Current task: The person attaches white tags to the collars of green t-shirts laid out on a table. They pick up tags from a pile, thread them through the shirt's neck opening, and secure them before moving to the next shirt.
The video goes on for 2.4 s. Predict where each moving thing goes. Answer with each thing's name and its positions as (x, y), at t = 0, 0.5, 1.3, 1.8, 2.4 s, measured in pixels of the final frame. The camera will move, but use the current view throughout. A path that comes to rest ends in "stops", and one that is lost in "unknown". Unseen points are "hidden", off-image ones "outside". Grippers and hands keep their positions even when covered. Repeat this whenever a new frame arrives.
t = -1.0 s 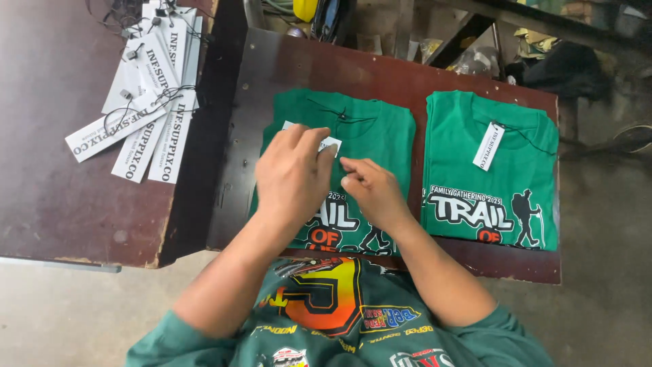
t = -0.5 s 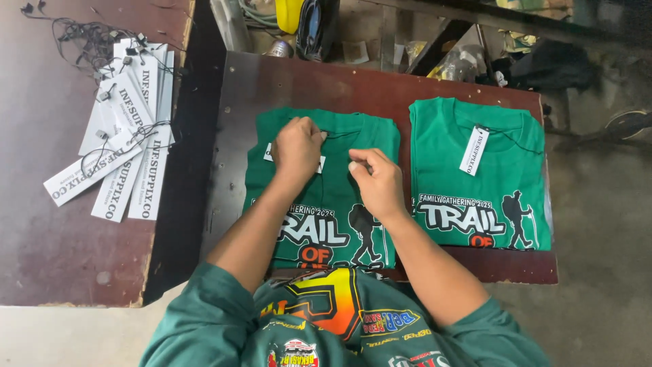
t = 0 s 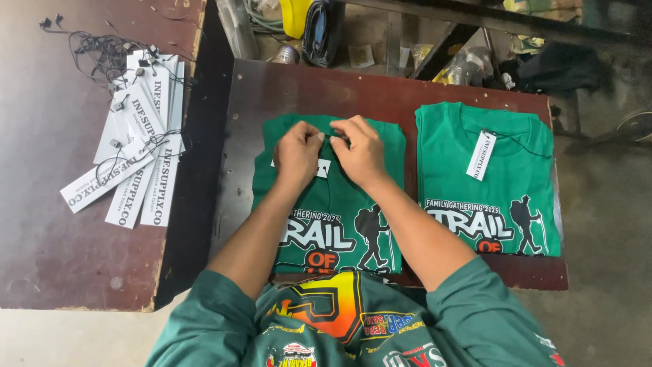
white hang tag with black string: (304, 164) (301, 174) (265, 178) (268, 178) (262, 178)

